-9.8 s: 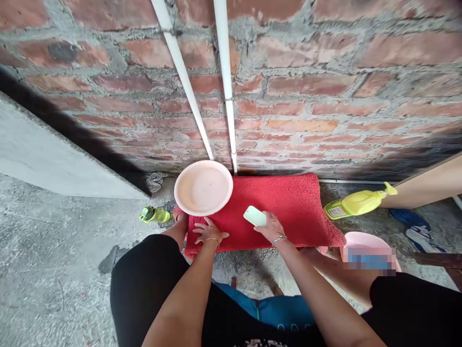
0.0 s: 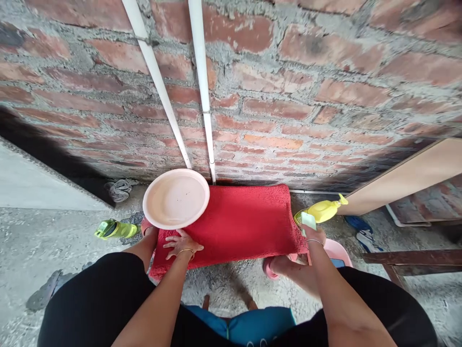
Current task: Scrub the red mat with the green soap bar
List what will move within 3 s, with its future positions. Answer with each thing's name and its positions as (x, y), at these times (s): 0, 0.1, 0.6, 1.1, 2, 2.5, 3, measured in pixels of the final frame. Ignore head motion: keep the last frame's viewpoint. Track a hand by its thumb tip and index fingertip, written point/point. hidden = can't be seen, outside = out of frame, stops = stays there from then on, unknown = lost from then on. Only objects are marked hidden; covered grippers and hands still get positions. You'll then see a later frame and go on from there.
pale green soap bar: (308, 221) (296, 222) (273, 237) (255, 235) (218, 227) (241, 222) (262, 217)
left hand: (201, 245)/(177, 229) (201, 244)/(177, 229) (211, 246)/(208, 232) unknown
right hand: (299, 223)/(305, 224) (289, 227)/(293, 229) (270, 242)/(273, 241) (255, 243)/(261, 237) (217, 239)/(225, 226) unknown

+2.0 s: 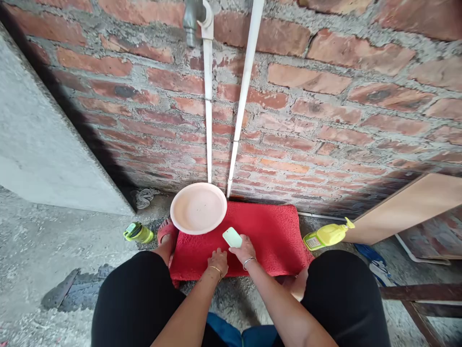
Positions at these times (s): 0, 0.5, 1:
pale green soap bar: (232, 237) (254, 235) (274, 233)
left hand: (225, 266)/(227, 256) (229, 250)/(225, 245) (231, 252)/(214, 233)

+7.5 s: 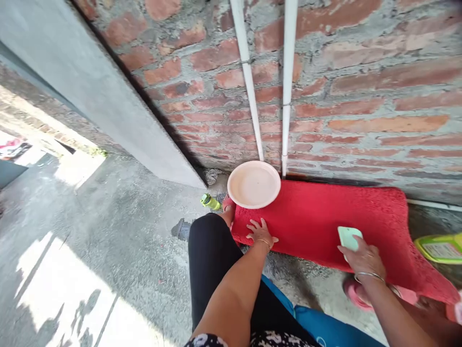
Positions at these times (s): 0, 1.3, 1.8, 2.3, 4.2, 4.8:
pale green soap bar: (350, 239) (351, 250) (335, 246) (406, 263) (339, 222) (355, 218)
left hand: (278, 239)/(261, 219) (274, 232)/(259, 216) (269, 226)/(259, 218) (280, 229)/(275, 223) (276, 234)/(265, 226) (277, 236)/(265, 226)
right hand: (338, 240)/(349, 233) (351, 267)/(353, 248) (339, 264)/(338, 243) (393, 266)/(414, 263) (335, 234)/(342, 223) (350, 229)/(357, 220)

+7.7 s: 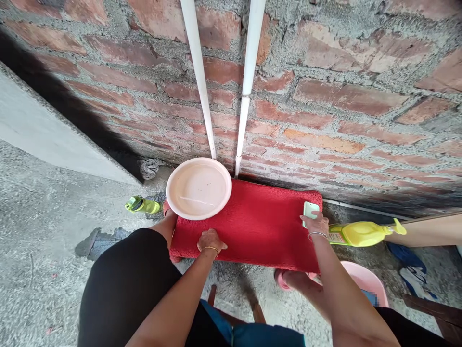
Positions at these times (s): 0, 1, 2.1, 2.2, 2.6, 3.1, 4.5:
pale green soap bar: (310, 212) (317, 211) (300, 238) (291, 236) (221, 246) (255, 240) (252, 252)
left hand: (226, 247)/(215, 236) (226, 247)/(215, 236) (223, 244)/(221, 235) (223, 237)/(221, 234) outside/(169, 324) unknown
right hand: (300, 215)/(310, 212) (303, 214)/(313, 211) (290, 241)/(297, 237) (284, 242)/(292, 238) (227, 263)/(226, 250) (251, 252)/(255, 243) (252, 268)/(253, 256)

